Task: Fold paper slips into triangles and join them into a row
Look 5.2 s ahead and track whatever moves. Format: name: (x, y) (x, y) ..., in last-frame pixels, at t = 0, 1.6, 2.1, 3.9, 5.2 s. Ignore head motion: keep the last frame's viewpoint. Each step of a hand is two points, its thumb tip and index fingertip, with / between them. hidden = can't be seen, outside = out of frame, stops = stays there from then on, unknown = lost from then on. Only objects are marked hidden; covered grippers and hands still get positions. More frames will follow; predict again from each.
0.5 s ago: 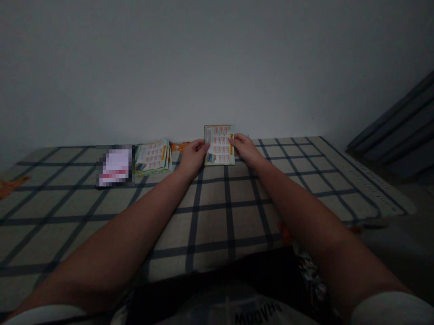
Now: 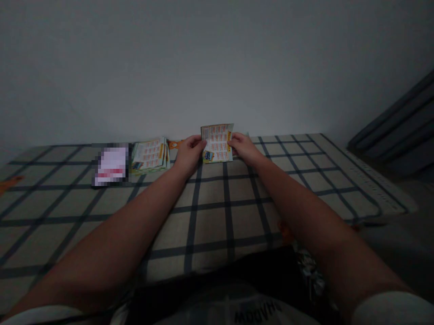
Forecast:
printed paper slip: (218, 144) (217, 142) (216, 142) (156, 148) (204, 145)
stack of printed paper slips: (150, 155) (150, 155) (150, 155) (156, 158) (205, 162)
left hand: (207, 143)/(205, 140) (206, 139)/(207, 141) (207, 138)/(208, 142) (152, 159)/(143, 140) (190, 151)/(186, 137)
right hand: (227, 142)/(225, 140) (228, 140)/(226, 138) (226, 139)/(226, 140) (158, 149)/(153, 145) (212, 146)/(213, 136)

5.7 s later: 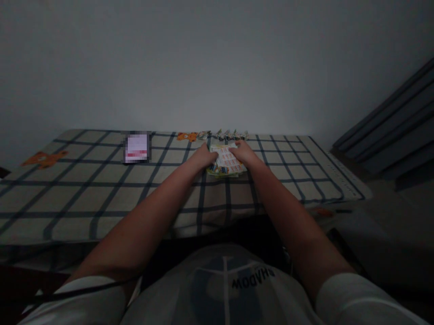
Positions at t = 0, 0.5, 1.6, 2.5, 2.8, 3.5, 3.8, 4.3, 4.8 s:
printed paper slip: (226, 158) (225, 165) (229, 150) (216, 129) (221, 130) stops
stack of printed paper slips: (224, 165) (224, 174) stops
left hand: (216, 157)/(216, 146) (217, 165)/(209, 151) unknown
right hand: (230, 149)/(232, 144) (231, 156)/(231, 150) (235, 133)/(237, 140) (223, 137)/(224, 140) (225, 133)/(229, 138) stops

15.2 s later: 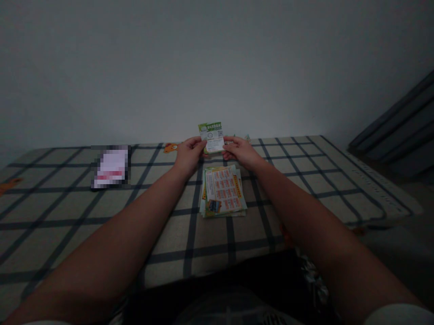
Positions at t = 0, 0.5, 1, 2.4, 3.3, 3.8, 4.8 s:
printed paper slip: (212, 137) (212, 139) (217, 141) (217, 144) (217, 148) (218, 148) (216, 154)
left hand: (209, 142)/(208, 142) (208, 143)/(206, 140) (210, 140)/(211, 145) (218, 150)/(213, 153) (216, 148)/(215, 148) stops
right hand: (223, 147)/(221, 142) (222, 147)/(221, 141) (222, 142)/(225, 146) (223, 142)/(225, 145) (220, 144)/(220, 145) (221, 143)/(221, 143) (216, 149)/(225, 153)

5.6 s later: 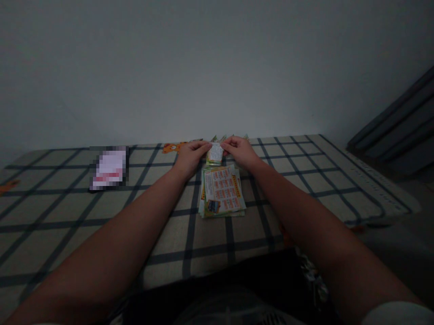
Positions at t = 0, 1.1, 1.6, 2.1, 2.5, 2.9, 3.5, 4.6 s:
printed paper slip: (215, 153) (215, 155) (217, 149) (217, 146) (216, 143) (216, 145) (217, 143) (215, 147)

